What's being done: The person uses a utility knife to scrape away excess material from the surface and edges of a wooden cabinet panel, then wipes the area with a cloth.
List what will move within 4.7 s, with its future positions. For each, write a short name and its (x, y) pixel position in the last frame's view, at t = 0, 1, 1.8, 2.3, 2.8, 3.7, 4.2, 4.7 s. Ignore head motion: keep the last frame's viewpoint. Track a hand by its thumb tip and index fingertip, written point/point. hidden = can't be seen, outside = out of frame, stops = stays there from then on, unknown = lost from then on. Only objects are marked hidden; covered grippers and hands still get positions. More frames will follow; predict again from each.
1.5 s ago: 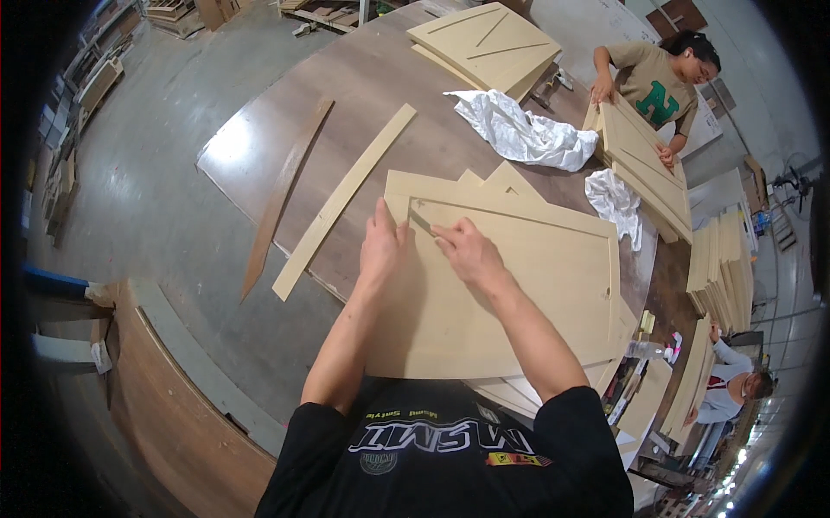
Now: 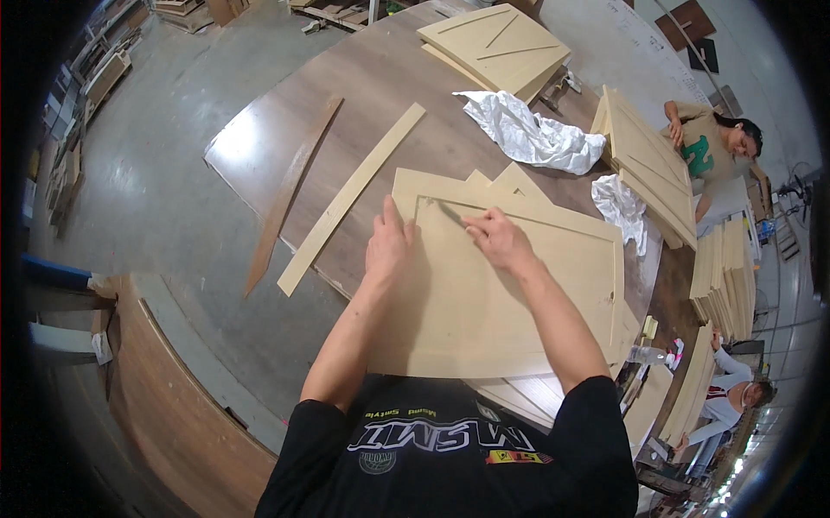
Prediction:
blue utility knife: (463, 223) (450, 246) (474, 228) (501, 263) (497, 268) (454, 226) (491, 251) (493, 219)
left hand: (412, 223)/(386, 196) (412, 221)/(384, 195) (412, 221)/(385, 196) (433, 219)/(430, 187) (432, 216)/(440, 194) (373, 240)/(375, 228) (409, 246)/(395, 214) (412, 244)/(398, 213)
right hand: (471, 230)/(467, 222) (461, 256)/(457, 246) (481, 236)/(479, 226) (504, 265)/(499, 254) (492, 275)/(496, 260) (458, 225)/(457, 217) (434, 209)/(433, 202) (435, 207)/(429, 203)

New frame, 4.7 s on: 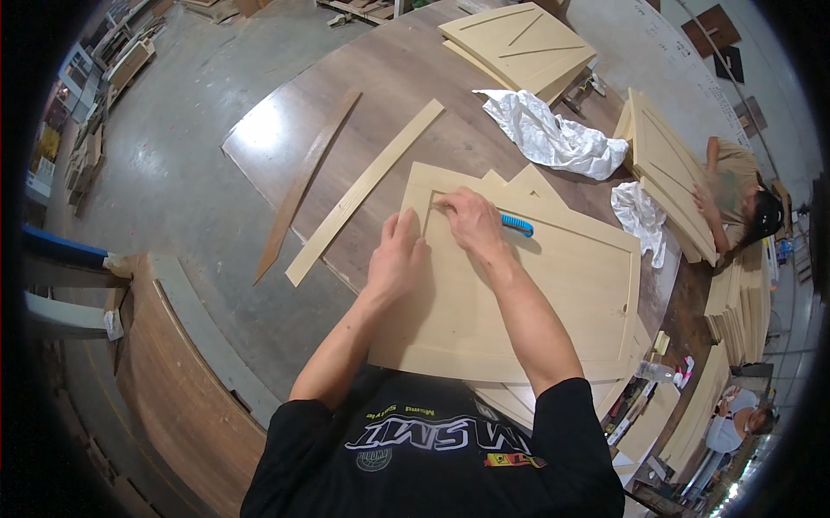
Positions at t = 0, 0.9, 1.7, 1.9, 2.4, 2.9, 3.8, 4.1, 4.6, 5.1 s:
blue utility knife: (507, 221) (507, 224) (499, 264) (499, 259) (498, 247) (502, 253) (482, 347) (508, 374) (627, 414) (612, 422)
framed wooden cabinet panel: (511, 277) (512, 279) (521, 289) (521, 292) (521, 293) (518, 291) (521, 282) (530, 291) (528, 285) (499, 302)
left hand: (422, 241)/(410, 209) (422, 241)/(411, 209) (423, 242)/(409, 209) (420, 241)/(409, 208) (420, 240)/(408, 209) (414, 240)/(406, 211) (402, 327)/(418, 306) (404, 284)/(411, 253) (401, 279)/(389, 244) (363, 311)/(345, 288)
right hand: (448, 205)/(442, 201) (453, 205)/(444, 197) (445, 211)/(441, 203) (449, 206)/(446, 198) (449, 203)/(444, 192) (446, 213)/(438, 204) (480, 303)/(474, 293) (497, 360)/(496, 341) (623, 412)/(626, 409) (595, 403)/(607, 398)

